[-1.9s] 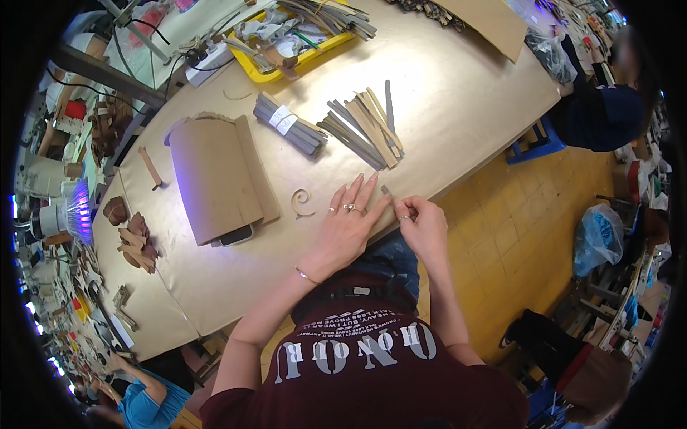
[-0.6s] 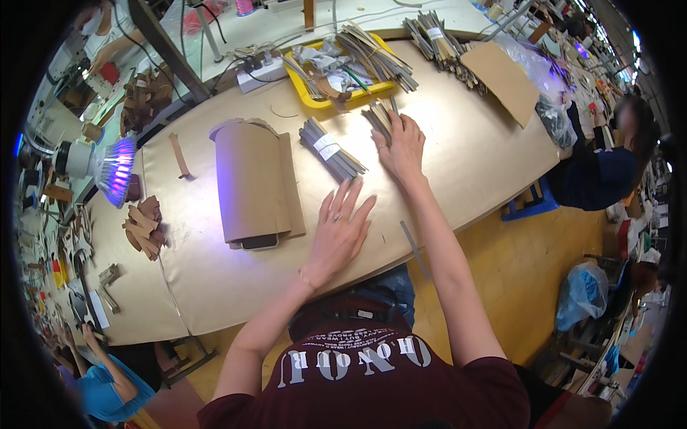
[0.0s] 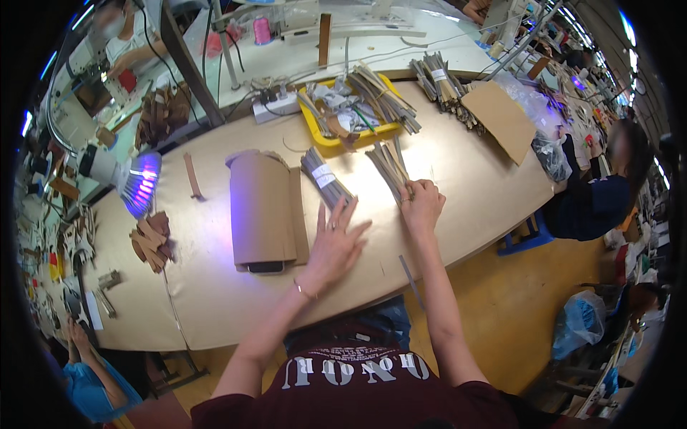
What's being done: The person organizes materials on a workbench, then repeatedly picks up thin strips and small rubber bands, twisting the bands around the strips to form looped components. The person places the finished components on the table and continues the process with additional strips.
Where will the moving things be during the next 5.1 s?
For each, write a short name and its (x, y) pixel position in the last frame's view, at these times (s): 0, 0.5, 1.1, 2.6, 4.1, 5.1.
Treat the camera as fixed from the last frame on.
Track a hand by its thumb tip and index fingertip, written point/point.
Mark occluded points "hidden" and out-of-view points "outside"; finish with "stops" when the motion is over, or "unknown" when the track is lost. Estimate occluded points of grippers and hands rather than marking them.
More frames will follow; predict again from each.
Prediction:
thin gray strip: hidden (383, 192) (378, 203) (403, 267) (383, 329) (419, 276)
left hand: (363, 242)/(368, 226) (372, 222)/(367, 200) (371, 219)/(364, 197) (386, 269)/(403, 249) (374, 302)/(379, 299) (398, 277)/(410, 256)
right hand: (403, 189)/(408, 185) (407, 206)/(404, 209) (401, 224)/(399, 224) (404, 270)/(397, 269) (376, 311)/(361, 316) (418, 266)/(428, 276)

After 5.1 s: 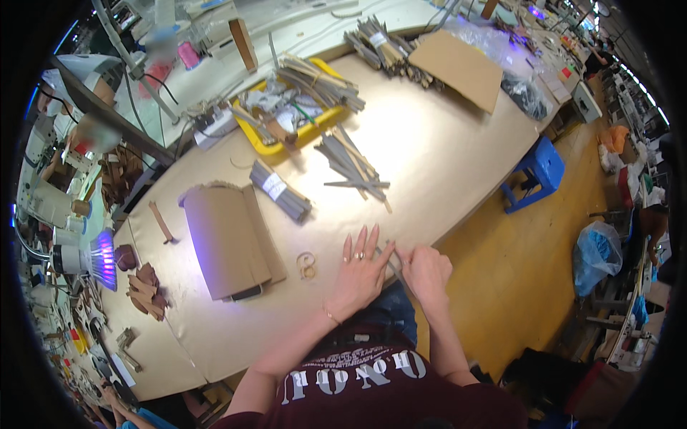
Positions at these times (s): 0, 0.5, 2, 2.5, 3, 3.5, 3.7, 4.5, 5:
large bundle of strips: (375, 43) (375, 39) (382, 41) (373, 39) (323, 48) (311, 59) stops
flat cardboard sheet: (458, 68) (458, 68) (458, 68) (458, 68) (458, 68) (458, 68) (458, 68) (498, 10) (474, 55)
left hand: (384, 266)/(391, 242) (375, 298)/(364, 266) (371, 301)/(364, 272) (371, 305)/(365, 271) (371, 302)/(365, 271) (370, 300)/(366, 270) (370, 305)/(364, 274) (366, 301)/(358, 273) (359, 298)/(352, 274)
right hand: (402, 250)/(416, 258) (396, 76)/(407, 69) (366, 58)/(373, 46) (357, 60)/(364, 50) (314, 66)/(331, 48) (319, 59)/(334, 48) (363, 53)/(374, 44) (520, 55)/(519, 39) (450, 78)/(455, 71)

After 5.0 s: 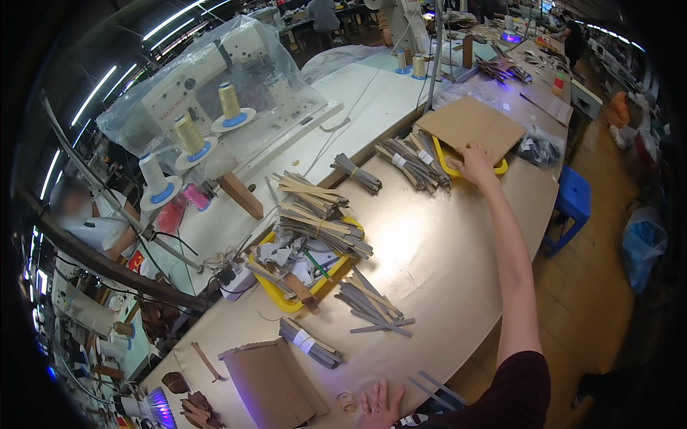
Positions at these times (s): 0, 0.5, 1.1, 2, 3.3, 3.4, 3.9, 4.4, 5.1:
white-banded bundle of strips: (428, 160) (428, 160) (428, 150) (329, 184) (322, 185) stops
small white-banded bundle of strips: (398, 162) (398, 162) (398, 162) (398, 162) (358, 168) (356, 168) (361, 167) (372, 161) (370, 177)
right hand: (456, 164)/(458, 152) (470, 162)/(466, 149) (431, 156)/(442, 149) (347, 182)/(350, 170) (378, 170)/(368, 177) (378, 169)/(367, 175) (381, 167)/(371, 171) (379, 168)/(394, 159) (436, 252)/(437, 252)

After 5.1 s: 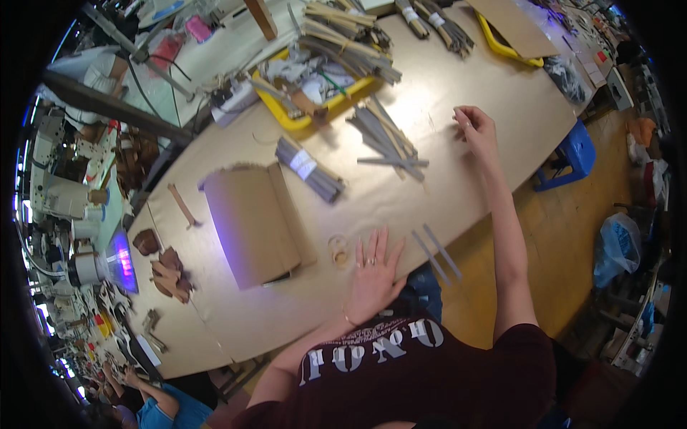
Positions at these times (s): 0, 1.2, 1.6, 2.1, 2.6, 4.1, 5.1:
thin gray strip: hidden (403, 198) (374, 239) (355, 248) (356, 250) (349, 286) (364, 324)
left hand: (405, 277)/(401, 239) (382, 245)/(376, 223) (353, 228)/(350, 215) (370, 242)/(371, 232) (376, 246)/(379, 236) (320, 273)/(323, 265) (375, 297)/(380, 291)
right hand: (457, 111)/(456, 113) (413, 199)/(409, 200) (395, 232)/(398, 223) (390, 260)/(389, 255) (391, 256)/(388, 254) (373, 281)/(372, 277) (386, 299)/(379, 308)

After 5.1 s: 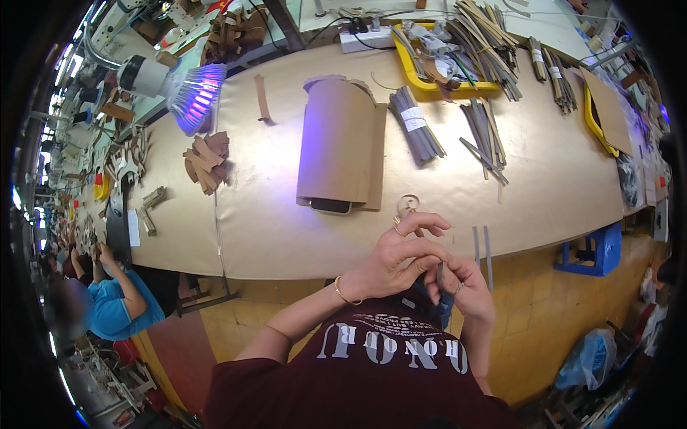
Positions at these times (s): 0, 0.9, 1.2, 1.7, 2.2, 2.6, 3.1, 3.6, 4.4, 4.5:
thin gray strip: (440, 276) (497, 254) (496, 250) (500, 254) stops
left hand: (441, 261)/(446, 258) (373, 288)/(377, 281) (367, 290)/(365, 282) (377, 282)/(373, 275) (394, 226)/(392, 224) (377, 203)/(373, 201) (375, 238)/(368, 230) (360, 295)/(356, 278) (375, 234)/(377, 227) (377, 237)/(379, 229)
right hand: (444, 270)/(426, 279) (497, 222)/(502, 238) (501, 212)/(521, 235) (528, 193)/(530, 221) (549, 189)/(548, 202) (548, 223)/(555, 227) (541, 199)/(540, 208) (536, 193)/(531, 208) (472, 156)/(478, 150) (476, 152)/(480, 149)

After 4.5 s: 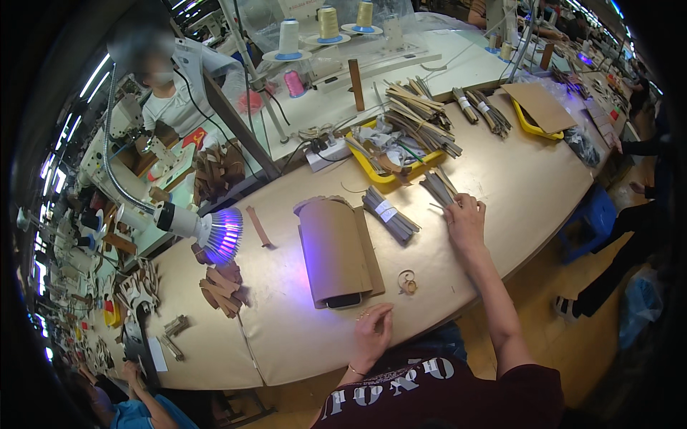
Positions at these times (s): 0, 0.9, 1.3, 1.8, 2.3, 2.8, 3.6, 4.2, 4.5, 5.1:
thin gray strip: hidden (380, 252) (418, 235) (418, 233) (384, 258) (375, 266) (378, 270) (382, 277) (394, 272) (398, 275)
left hand: (390, 314)/(389, 307) (365, 256)/(363, 248) (410, 244)/(414, 232) (407, 244)/(412, 232) (376, 264)/(376, 256) (367, 274)/(368, 266) (370, 276)/(372, 265) (375, 278)/(378, 266) (382, 281)/(388, 268) (389, 283)/(393, 269)
right hand: (444, 212)/(447, 209) (391, 246)/(395, 238) (426, 242)/(421, 236) (424, 246)/(420, 240) (391, 268)/(388, 265) (381, 274)/(381, 275) (382, 276)/(382, 272) (390, 279)/(387, 274) (399, 280)/(394, 276) (401, 278)/(398, 275)

